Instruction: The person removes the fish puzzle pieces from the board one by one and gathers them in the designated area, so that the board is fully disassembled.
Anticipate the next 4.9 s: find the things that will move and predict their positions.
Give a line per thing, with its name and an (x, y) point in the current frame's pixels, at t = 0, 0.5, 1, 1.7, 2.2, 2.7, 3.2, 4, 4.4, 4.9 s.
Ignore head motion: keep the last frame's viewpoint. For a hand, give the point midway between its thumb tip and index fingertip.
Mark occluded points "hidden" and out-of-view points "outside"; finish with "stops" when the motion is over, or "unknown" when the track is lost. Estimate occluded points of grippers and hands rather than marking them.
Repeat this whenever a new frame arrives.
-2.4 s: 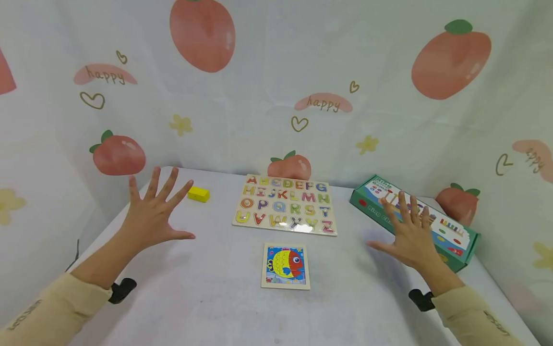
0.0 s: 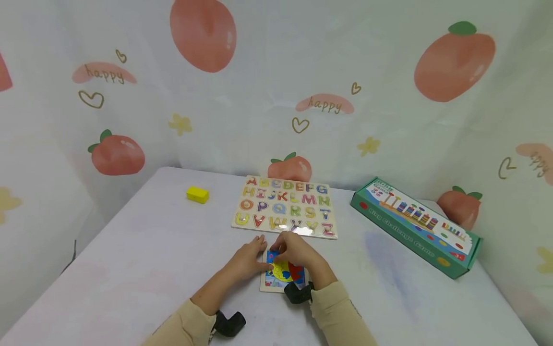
blue corner puzzle piece: (272, 256) (272, 255) (272, 255) (272, 255) (272, 255) (285, 250) (319, 251) (331, 254) stops
right hand: (268, 257) (268, 256) (268, 257) (272, 256) (272, 252) (285, 246) (317, 246) (330, 251) (330, 252) (323, 249)

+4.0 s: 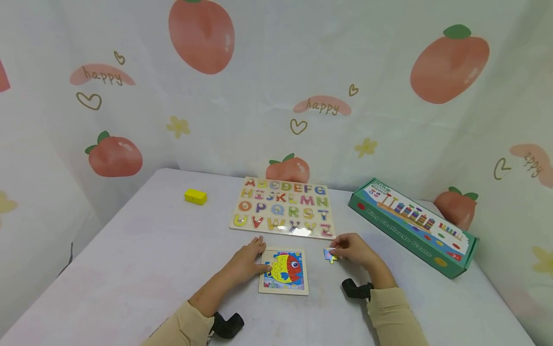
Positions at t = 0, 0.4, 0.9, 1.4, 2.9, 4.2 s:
right hand: (328, 252) (329, 253) (322, 250) (290, 252) (281, 260) (282, 257)

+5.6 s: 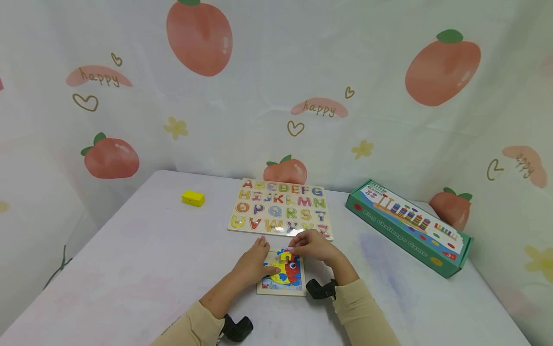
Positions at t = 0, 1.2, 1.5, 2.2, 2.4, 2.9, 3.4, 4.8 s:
yellow and blue fish-back puzzle piece: (285, 256) (338, 255) (344, 254) (343, 258) (343, 257) (343, 258) (343, 257) hidden
right hand: (287, 251) (340, 252) (346, 251) (346, 256) (346, 256) (344, 256) (344, 255) (308, 252)

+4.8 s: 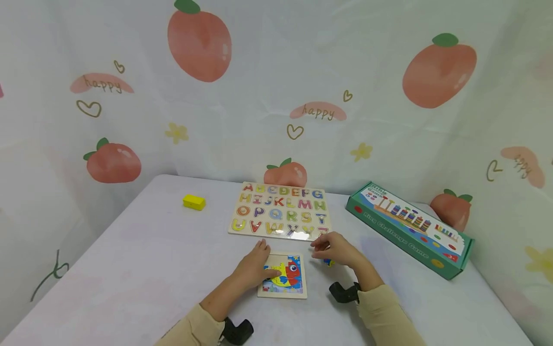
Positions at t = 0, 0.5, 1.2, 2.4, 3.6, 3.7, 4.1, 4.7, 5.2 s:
blue and red fish-eye puzzle piece: (294, 263) (294, 263) (294, 262) (295, 260) (338, 257) (345, 258) (357, 259) (365, 261) (364, 261)
right hand: (309, 255) (293, 261) (292, 265) (293, 257) (337, 254) (342, 254) (356, 255) (363, 257) (361, 259)

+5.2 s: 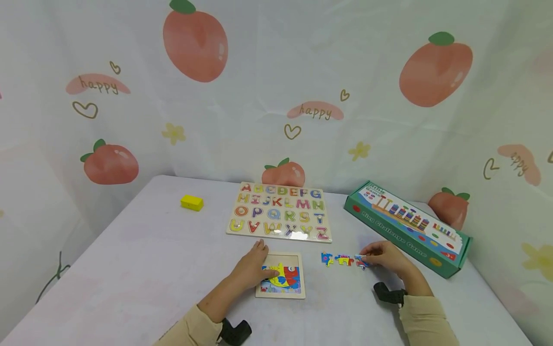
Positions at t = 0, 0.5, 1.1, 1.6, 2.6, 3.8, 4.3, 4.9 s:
yellow and black fish-tail puzzle piece: (268, 268) (268, 268) (268, 268) (268, 268) (268, 268) (269, 271) (287, 269) (312, 269)
right hand: (359, 259) (358, 259) (348, 251) (315, 250) (268, 269) (269, 268) (286, 266) (312, 266)

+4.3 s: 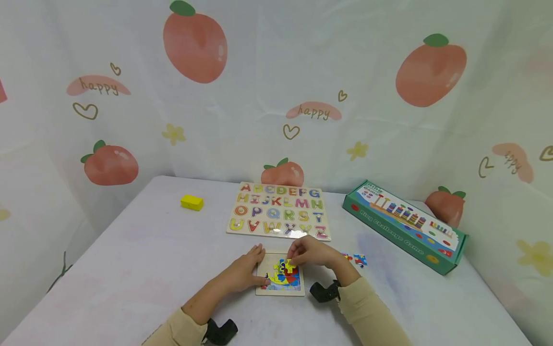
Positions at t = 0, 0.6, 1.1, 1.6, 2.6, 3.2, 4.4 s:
yellow and black fish-tail puzzle piece: (287, 267) (312, 267) (325, 271) (328, 272) stops
right hand: (286, 264) (311, 264) (325, 267) (328, 271) (322, 268) (288, 265) (279, 265)

